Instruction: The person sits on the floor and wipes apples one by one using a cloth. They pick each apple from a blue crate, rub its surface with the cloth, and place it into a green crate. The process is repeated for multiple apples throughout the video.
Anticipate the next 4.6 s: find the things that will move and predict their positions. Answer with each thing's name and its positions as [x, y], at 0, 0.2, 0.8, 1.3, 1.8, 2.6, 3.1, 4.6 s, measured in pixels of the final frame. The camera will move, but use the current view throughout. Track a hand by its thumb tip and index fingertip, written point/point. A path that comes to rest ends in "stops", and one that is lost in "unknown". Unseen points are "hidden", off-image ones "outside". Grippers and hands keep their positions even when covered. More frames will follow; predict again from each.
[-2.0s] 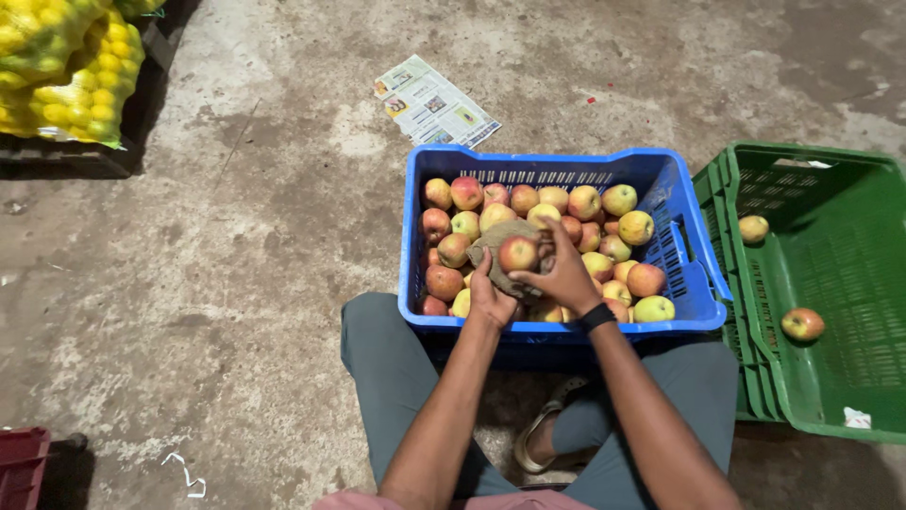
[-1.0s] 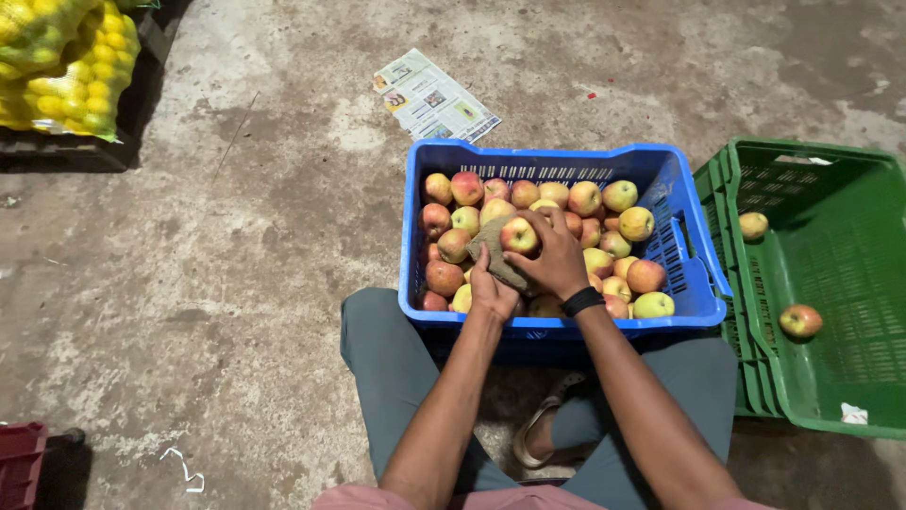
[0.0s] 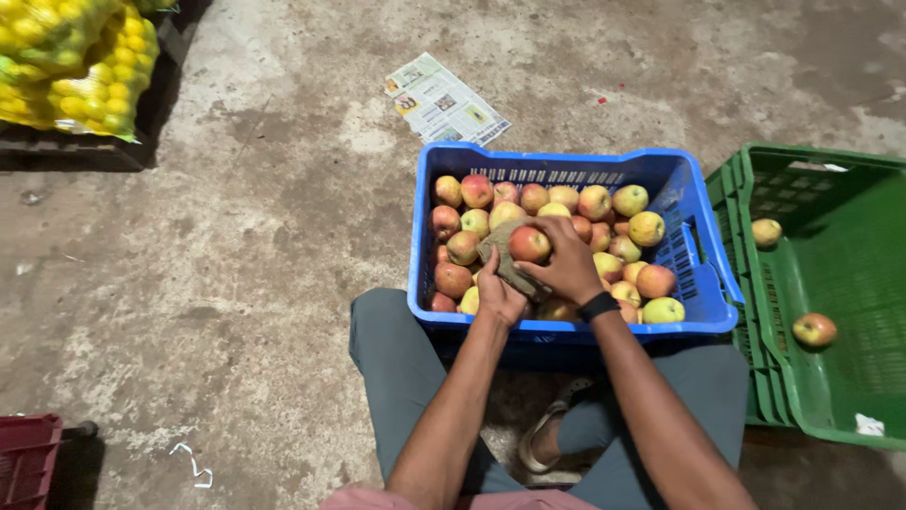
red-yellow apple: [529, 245] [528, 258] [535, 240] [530, 243] [532, 253] [530, 264] [526, 268] [539, 249]
right hand: [519, 266]/[532, 221] [524, 272]/[530, 236] [534, 265]/[534, 219] [528, 269]/[531, 225] [518, 271]/[533, 230] [522, 285]/[525, 236] [519, 279]/[521, 245] [526, 272]/[537, 228]

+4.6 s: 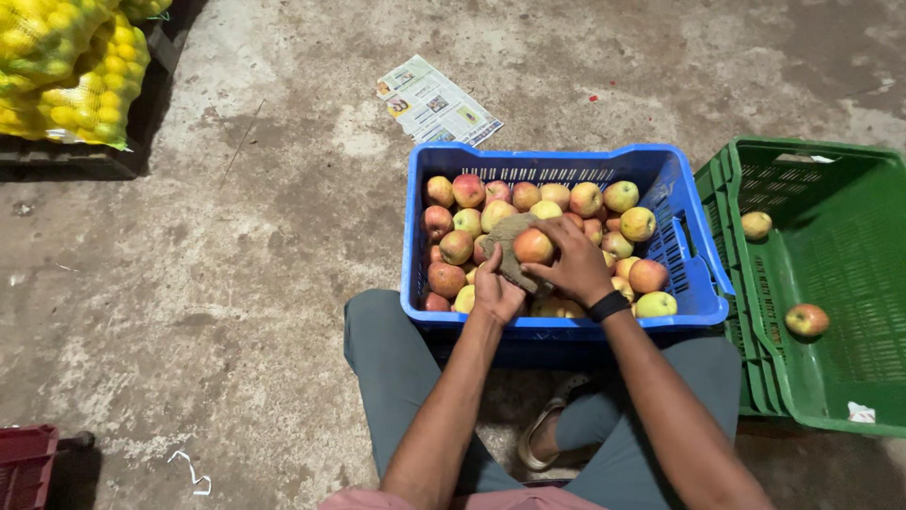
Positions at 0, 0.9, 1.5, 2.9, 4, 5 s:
red-yellow apple: [534, 248] [533, 244] [522, 243] [529, 246] [521, 267] [524, 254]
right hand: [522, 271]/[532, 227] [522, 271]/[537, 221] [516, 269]/[525, 222] [517, 270]/[531, 223] [520, 282]/[519, 241] [526, 276]/[523, 225]

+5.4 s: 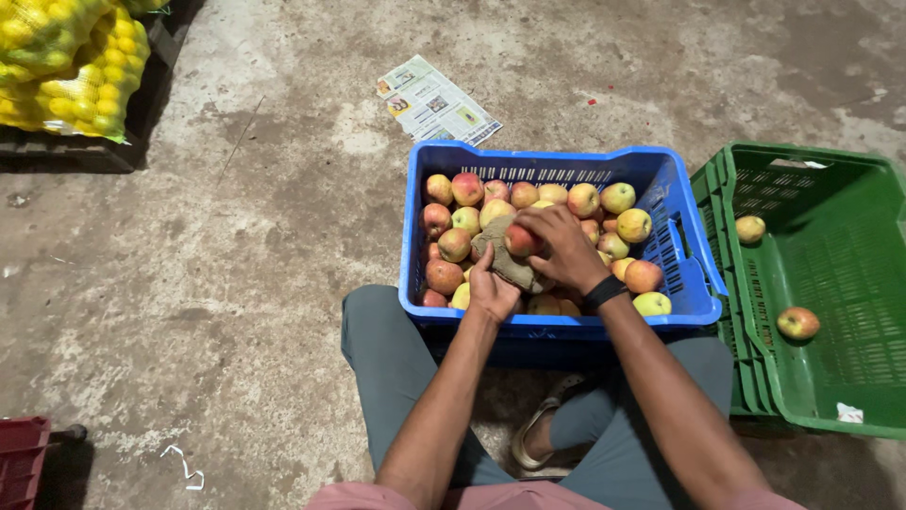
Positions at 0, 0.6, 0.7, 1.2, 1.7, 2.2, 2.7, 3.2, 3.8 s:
red-yellow apple: [521, 239] [514, 264] [519, 269] [523, 256] [521, 269] [531, 247] [537, 245] [533, 242] [530, 257]
brown cloth: [501, 252] [508, 234] [509, 236] [507, 241] [511, 238] [506, 248] stops
right hand: [530, 263]/[516, 221] [516, 288]/[499, 250] [523, 294]/[503, 259] [522, 275]/[518, 232] [518, 291]/[509, 245] [522, 267]/[529, 217] [525, 272]/[526, 226] [525, 262]/[538, 227] [524, 275]/[537, 228]

